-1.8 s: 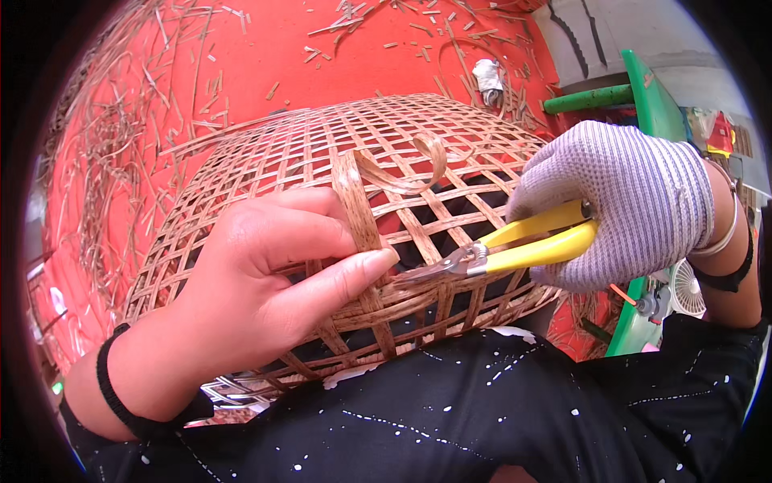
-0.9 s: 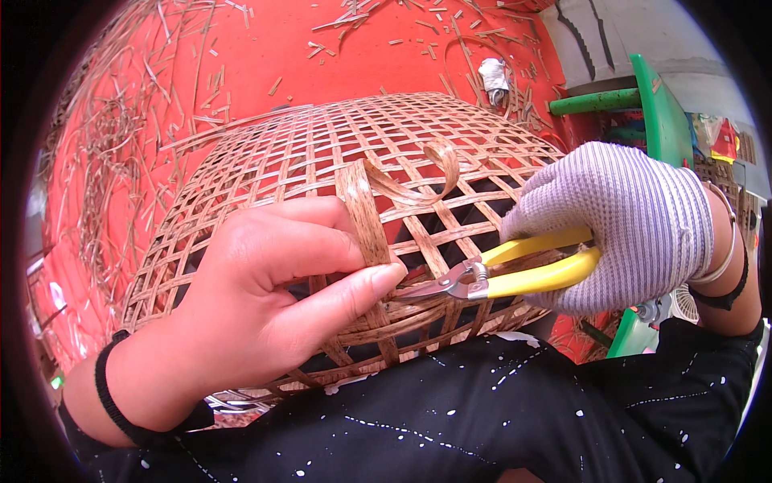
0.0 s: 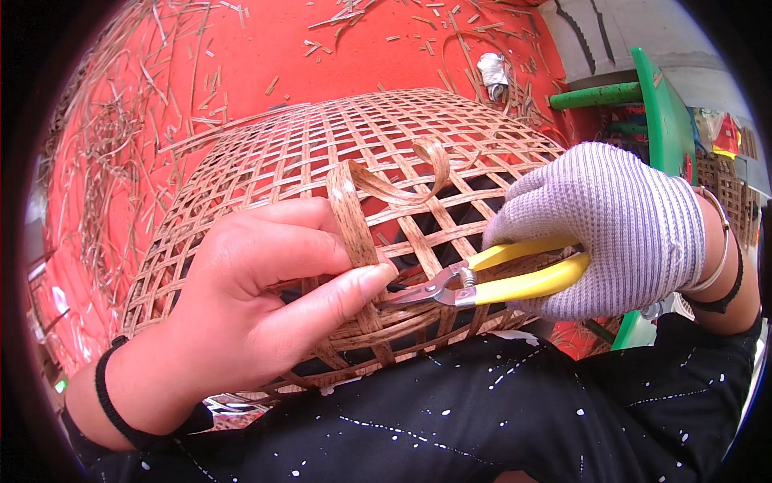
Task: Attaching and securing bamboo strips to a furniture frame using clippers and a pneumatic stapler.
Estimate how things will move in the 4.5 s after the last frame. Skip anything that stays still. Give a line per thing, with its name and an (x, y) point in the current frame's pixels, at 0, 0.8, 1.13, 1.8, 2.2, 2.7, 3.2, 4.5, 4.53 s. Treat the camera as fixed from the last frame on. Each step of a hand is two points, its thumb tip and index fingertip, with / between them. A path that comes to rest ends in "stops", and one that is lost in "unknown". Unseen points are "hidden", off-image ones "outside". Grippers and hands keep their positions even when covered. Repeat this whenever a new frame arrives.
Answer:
woven bamboo furniture frame: (359, 203) (365, 203) (362, 203) (368, 204) (396, 221) (458, 259) (460, 274) (331, 241) (334, 239)
yellow-handled clippers: (482, 275) (482, 273) (482, 273) (470, 279) (623, 154) (593, 221) (568, 191) (612, 202) (613, 204)
curled bamboo strip: (364, 179) (362, 176) (361, 178) (359, 179) (279, 103) (422, 209) (431, 179) hidden hidden
left hand: (351, 284)/(360, 275) (350, 283)/(359, 274) (352, 284)/(362, 275) (352, 279)/(353, 274) (291, 150)/(312, 155) (390, 262)/(390, 244) (404, 210)/(391, 202) (90, 268)/(87, 236) (108, 248)/(109, 210)
right hand: (546, 296)/(511, 237) (542, 296)/(511, 239) (539, 300)/(506, 244) (523, 303)/(502, 247) (599, 212)/(589, 154) (569, 220)/(602, 187) (561, 207)/(592, 172) (590, 203)/(628, 182) (589, 203)/(628, 183)

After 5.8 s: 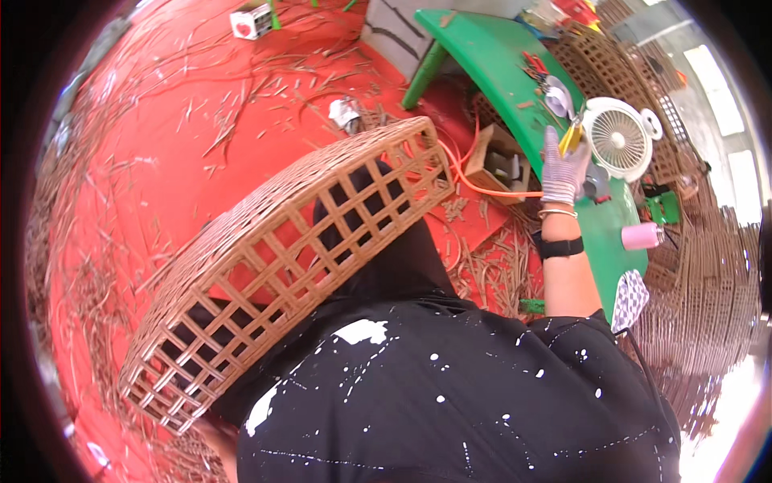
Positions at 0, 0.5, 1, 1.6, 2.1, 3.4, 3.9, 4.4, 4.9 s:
woven bamboo furniture frame: (289, 254) (280, 256) (214, 191) (157, 178) (167, 173) (171, 221) (225, 281) (229, 296) (233, 290)
yellow-handled clippers: (572, 133) hidden hidden hidden hidden (602, 254) stops
left hand: (186, 416)/(188, 399) (166, 411)/(168, 389) (108, 351)/(112, 334) (91, 278)/(84, 273) (123, 274)/(114, 274) (229, 181)/(220, 157) (310, 265)/(299, 241) (231, 347)/(222, 326) (179, 371)/(174, 352)
right hand: (546, 132)/(572, 133) (599, 235)/(612, 254) (384, 156)/(373, 94) (279, 69)/(260, 34) (279, 73)/(259, 38) (321, 135)/(335, 91) (369, 183)/(380, 139) (354, 257)/(327, 196) (341, 266)/(318, 212)

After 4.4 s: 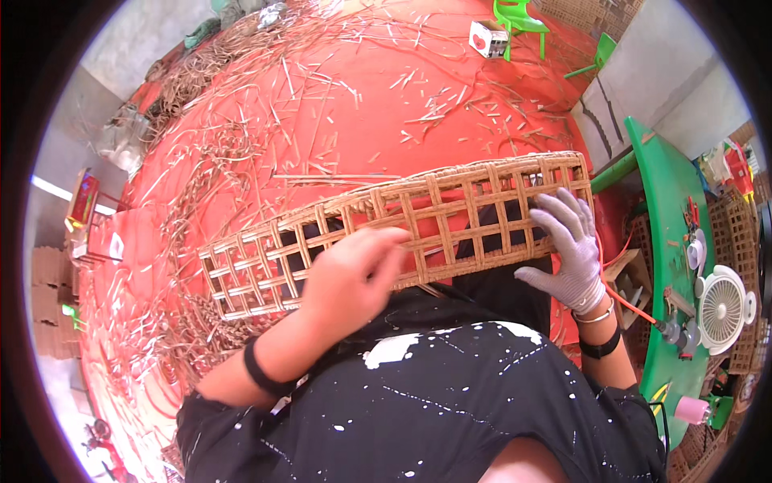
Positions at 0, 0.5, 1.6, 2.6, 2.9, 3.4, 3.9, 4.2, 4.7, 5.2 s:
woven bamboo furniture frame: (404, 227) (419, 224) (429, 223) (383, 238) (368, 240) (392, 228) (417, 242) (427, 241) (419, 240) (405, 228)
short bamboo strip: hidden hidden hidden (378, 220) (375, 220) (373, 266) (325, 143) (347, 155) (108, 325) hidden
left hand: (396, 257)/(403, 238) (331, 240)/(330, 226) (334, 229)/(329, 211) (348, 220)/(352, 207) (353, 236)/(354, 209) (375, 241)/(394, 209) (330, 151)/(355, 173) (345, 174)/(364, 216) (69, 303)/(77, 293) (280, 217)/(282, 198)
right hand: (524, 265)/(540, 210) (512, 265)/(526, 217) (516, 266)/(528, 221) (375, 230)/(391, 228) (371, 201)/(385, 220) (368, 261)/(393, 296) (379, 220)/(386, 134) (378, 247)/(393, 186) (389, 241)/(397, 182) (433, 232)/(431, 181)

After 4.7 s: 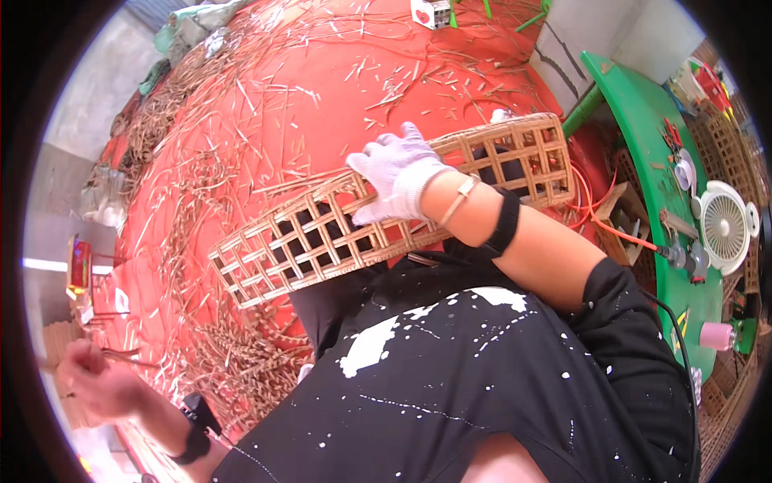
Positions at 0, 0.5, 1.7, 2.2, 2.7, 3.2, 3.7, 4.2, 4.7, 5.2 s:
woven bamboo furniture frame: (386, 211) (374, 205) (385, 186) (391, 188) (398, 188) (404, 188) (394, 201) (389, 215) stops
left hand: (82, 345)/(88, 334) (253, 220)/(251, 203) (346, 183)/(340, 195) (325, 186)/(330, 189) (329, 185)/(327, 184) (317, 198)/(339, 185) (327, 194)/(333, 180) (331, 193)/(323, 184) (330, 193)/(323, 185) (331, 200)/(313, 189)
right hand: (360, 219)/(357, 163) (397, 200)/(385, 153) (403, 217)/(380, 163) (396, 212)/(378, 161) (395, 213)/(379, 160) (394, 217)/(381, 165) (416, 184)/(396, 154) (358, 180)/(365, 178) (359, 177)/(368, 171) (357, 179)/(356, 182)

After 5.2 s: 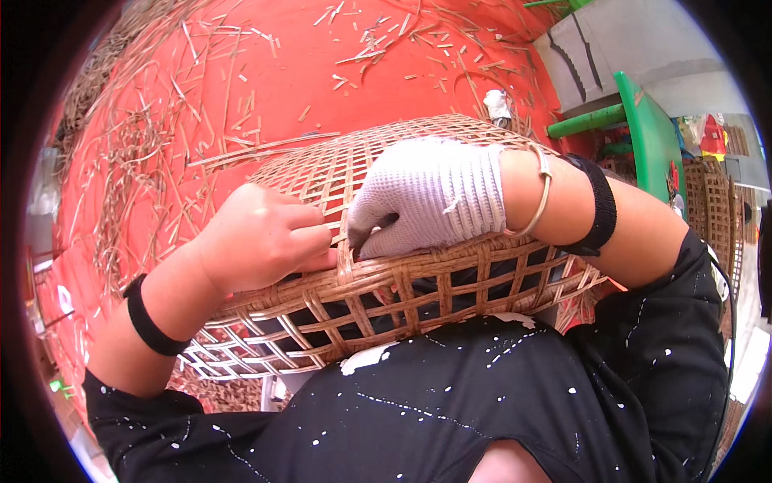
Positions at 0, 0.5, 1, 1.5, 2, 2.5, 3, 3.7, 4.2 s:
woven bamboo furniture frame: (386, 242) (386, 263) (386, 248) (408, 218) (401, 218) (415, 207) (395, 236) stops
yellow-handled clippers: hidden hidden hidden hidden hidden (688, 356) (627, 348) (661, 341) (500, 242)
curled bamboo strip: (344, 251) (340, 256) (333, 185) (397, 197) (394, 211) hidden hidden (303, 180) (295, 145)
left hand: (325, 260)/(297, 249) (327, 253)/(325, 226) (355, 232)/(360, 228) (311, 147)/(329, 241) (288, 172)/(309, 286) (201, 264)/(217, 241) (204, 249)/(225, 305) (264, 141)/(329, 172) (315, 127)/(328, 156)
right hand: (378, 247)/(371, 241) (365, 232)/(353, 215) (345, 136)/(346, 118) (401, 330)/(382, 242) (398, 321)/(372, 252) (532, 324)/(548, 267) (646, 329)/(642, 340) (654, 339)/(654, 351) (560, 248)/(561, 206)

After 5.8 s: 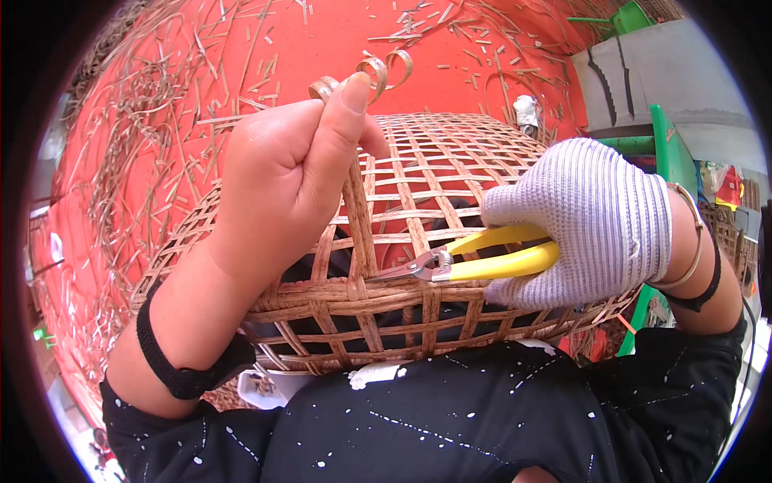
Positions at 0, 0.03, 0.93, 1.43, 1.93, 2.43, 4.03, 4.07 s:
woven bamboo furniture frame: (398, 235) (398, 235) (398, 235) (398, 235) (421, 240) (415, 231) (426, 213) (425, 214)
yellow-handled clippers: (464, 257) (464, 257) (460, 261) (439, 262) (634, 237) (647, 299) (629, 388) (629, 388)
curled bamboo strip: (335, 103) (336, 103) (333, 100) (279, 112) hidden hidden hidden hidden
left hand: (363, 90)/(368, 149) (362, 90)/(367, 149) (352, 87)/(362, 142) (280, 43)/(310, 88) (336, 123)/(311, 107) (356, 293)/(392, 232) (563, 261)/(569, 216) (564, 258)/(568, 214)
right hand: (508, 286)/(516, 236) (507, 286)/(515, 235) (499, 294)/(530, 243) (491, 283)/(525, 246) (611, 268)/(622, 208) (612, 300)/(637, 263) (650, 335)/(654, 349) (657, 319)/(665, 324)

